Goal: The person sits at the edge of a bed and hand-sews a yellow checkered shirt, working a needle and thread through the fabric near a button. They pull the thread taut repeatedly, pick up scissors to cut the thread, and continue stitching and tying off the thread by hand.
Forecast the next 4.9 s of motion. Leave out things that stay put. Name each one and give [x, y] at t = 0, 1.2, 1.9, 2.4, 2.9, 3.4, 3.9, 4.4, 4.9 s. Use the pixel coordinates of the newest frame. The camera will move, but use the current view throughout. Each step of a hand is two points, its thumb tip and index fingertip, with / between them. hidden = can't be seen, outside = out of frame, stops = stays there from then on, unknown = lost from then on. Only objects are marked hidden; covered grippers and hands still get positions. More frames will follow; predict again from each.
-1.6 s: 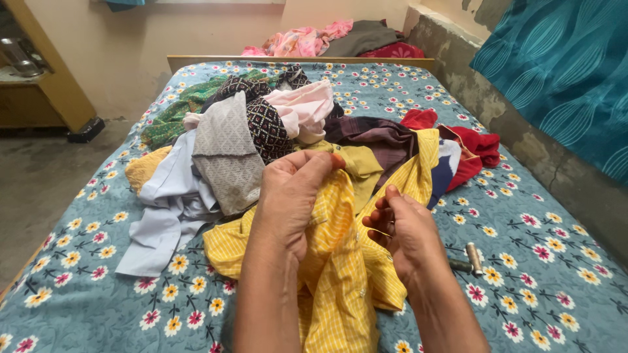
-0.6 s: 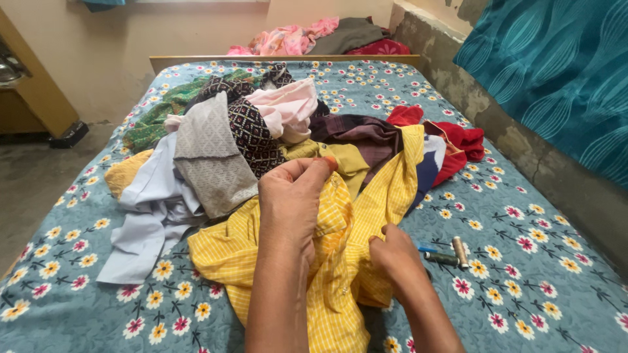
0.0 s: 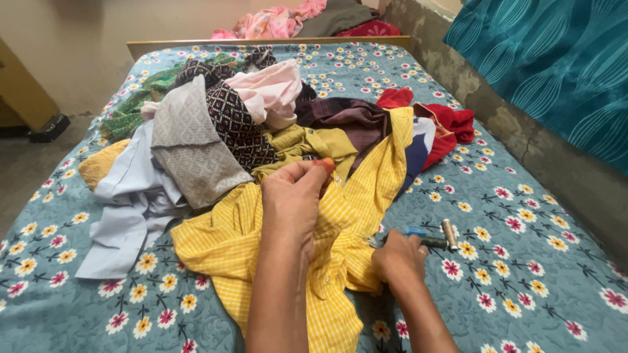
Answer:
yellow checkered shirt: [322, 250] [317, 252] [319, 252] [313, 247] [309, 250] [307, 250] [302, 251] stops
grey-handled scissors: hidden [376, 174] [338, 164] [308, 156] [307, 163] [340, 155] [336, 147] [343, 148] [309, 162]
left hand: [329, 164]/[331, 166] [316, 159]/[318, 163] [327, 158]/[331, 161] [301, 149]/[303, 151] [294, 149]/[296, 152] [291, 151]/[293, 157] [279, 149]/[285, 157] [273, 145]/[279, 151] [270, 143]/[275, 150]
right hand: [383, 251]/[390, 236] [391, 172]/[388, 170] [356, 157]/[365, 149] [324, 176]/[333, 162] [307, 194]/[332, 196] [341, 175]/[359, 174] [314, 162]/[329, 180] [332, 173]/[327, 169] [310, 198]/[337, 179]

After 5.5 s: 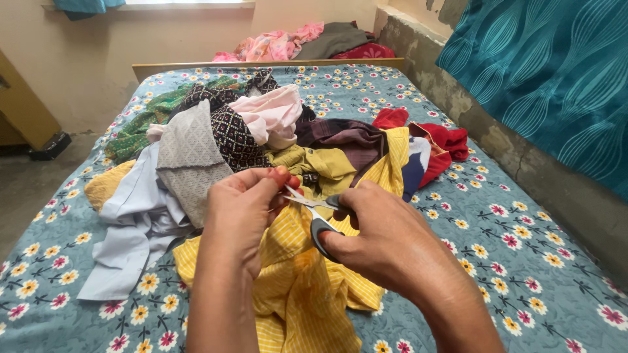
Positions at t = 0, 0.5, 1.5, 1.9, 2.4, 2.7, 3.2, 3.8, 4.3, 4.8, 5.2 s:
yellow checkered shirt: [299, 270] [301, 267] [301, 268] [300, 267] [299, 269] [298, 271] [298, 268] [299, 268] [300, 270] [299, 272] [327, 275]
grey-handled scissors: [314, 205] [315, 201] [301, 200] [300, 200] [304, 201] [299, 193] [309, 193] [301, 192] [297, 196] [296, 191] [317, 209]
sewing needle with thread: [286, 196] [287, 193] hidden hidden hidden hidden hidden hidden hidden hidden [269, 178]
left hand: [283, 167]/[288, 173] [282, 167]/[287, 174] [279, 165]/[280, 171] [282, 163]/[283, 169] [292, 169]/[287, 168] [296, 163]/[296, 168] [265, 159]/[268, 171] [278, 156]/[274, 168] [296, 167]/[282, 166] [281, 151]/[271, 155] [257, 148]/[265, 154]
right hand: [315, 230]/[344, 215] [322, 231]/[353, 210] [305, 231]/[334, 211] [308, 232]/[335, 211] [308, 217]/[327, 211] [298, 216]/[328, 193] [315, 223]/[344, 205] [307, 222]/[334, 200] [297, 220]/[320, 196] [299, 217]/[328, 222] [322, 232]/[342, 228]

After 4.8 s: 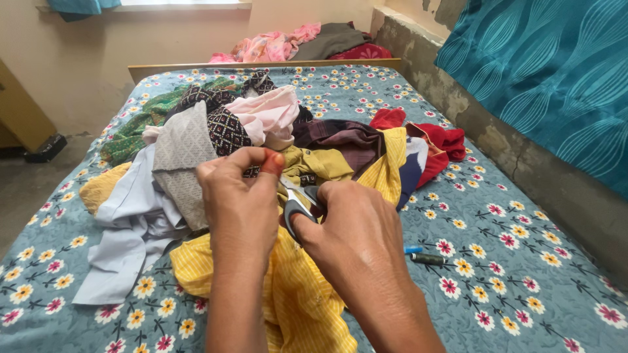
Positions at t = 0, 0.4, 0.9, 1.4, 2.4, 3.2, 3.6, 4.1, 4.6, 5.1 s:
yellow checkered shirt: [296, 275] [326, 277] stops
grey-handled scissors: [293, 193] [314, 210] [329, 231] [349, 244] [350, 263] stops
sewing needle with thread: hidden [266, 179] [286, 195] [295, 178] [329, 172] [322, 172] [321, 170] [324, 170] [324, 175] [301, 172]
left hand: [278, 152]/[268, 157] [254, 150]/[262, 156] [275, 159]/[283, 168] [286, 158]/[296, 166] [322, 154]/[333, 161] [314, 159]/[317, 158] [311, 163]/[316, 168] [311, 159]/[318, 160] [301, 161]/[309, 163] [269, 161]/[274, 161]
right hand: [297, 219]/[326, 223] [320, 233]/[340, 230] [337, 248]/[351, 245] [355, 250]/[361, 247] [338, 166]/[333, 170] [322, 169]/[323, 155] [329, 172]/[331, 172] [334, 166]/[330, 178] [335, 168]/[329, 188] [345, 172]/[340, 177]

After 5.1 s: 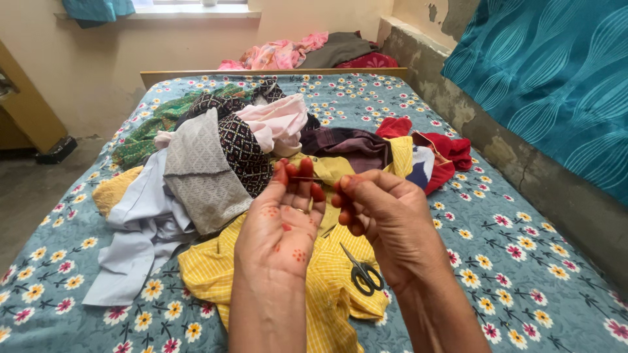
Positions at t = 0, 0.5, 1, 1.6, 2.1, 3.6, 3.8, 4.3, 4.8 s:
sewing needle with thread: [309, 178] [339, 186] [369, 173] [286, 179] [278, 175] [259, 172] stops
left hand: [278, 167]/[282, 168] [319, 173]/[322, 168] [348, 181]/[360, 196] [306, 168]/[309, 173] [266, 158]/[270, 163] [236, 163]/[240, 159] [234, 166]/[237, 160] [244, 166]/[244, 167] [239, 159]/[244, 161]
right hand: [352, 180]/[348, 185] [355, 182]/[354, 192] [389, 165]/[387, 171] [385, 161]/[371, 168] [319, 185]/[322, 177] [297, 199]/[296, 202] [299, 199]/[297, 202] [313, 201]/[312, 201] [308, 199]/[308, 204]

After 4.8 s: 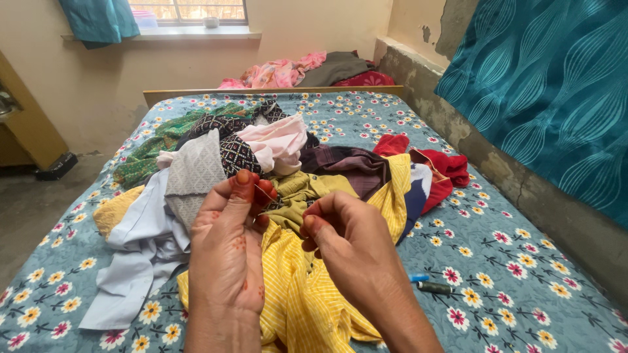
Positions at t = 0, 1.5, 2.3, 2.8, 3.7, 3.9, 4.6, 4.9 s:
sewing needle with thread: [261, 190] [276, 168] [277, 165] [309, 168] [276, 168] [266, 172] [251, 178] [254, 178]
left hand: [240, 180]/[245, 181] [281, 172]/[289, 180] [282, 166]/[290, 177] [304, 164]/[314, 176] [256, 148]/[269, 156] [249, 152]/[260, 161] [228, 162]/[232, 170] [231, 164]/[240, 171]
right hand: [308, 218]/[308, 223] [357, 171]/[344, 173] [352, 169]/[341, 165] [362, 164]/[352, 169] [311, 198]/[308, 189] [306, 208]/[314, 209] [297, 210]/[306, 212] [331, 197]/[334, 195]

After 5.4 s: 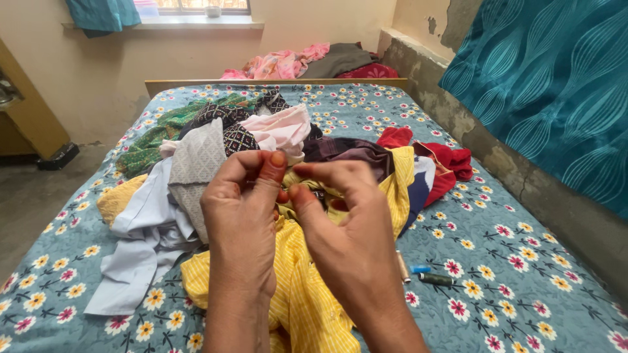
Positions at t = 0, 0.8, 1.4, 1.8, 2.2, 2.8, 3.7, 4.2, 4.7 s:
sewing needle with thread: [265, 181] [246, 173] [278, 185] [266, 186] [272, 190] [322, 189] [329, 191] [276, 186] [334, 178]
left hand: [279, 156]/[280, 161] [232, 156]/[237, 164] [306, 168]/[309, 177] [292, 168]/[294, 181] [270, 168]/[276, 175] [318, 175]/[308, 184] [318, 192]/[314, 197] [267, 180]/[268, 182] [333, 182]/[345, 181]
right hand: [299, 189]/[304, 172] [360, 203]/[362, 207] [314, 194]/[307, 193] [332, 183]/[325, 188] [381, 175]/[373, 182] [323, 189]/[322, 172] [384, 160]/[384, 155] [388, 163]/[387, 161] [349, 173]/[347, 169]

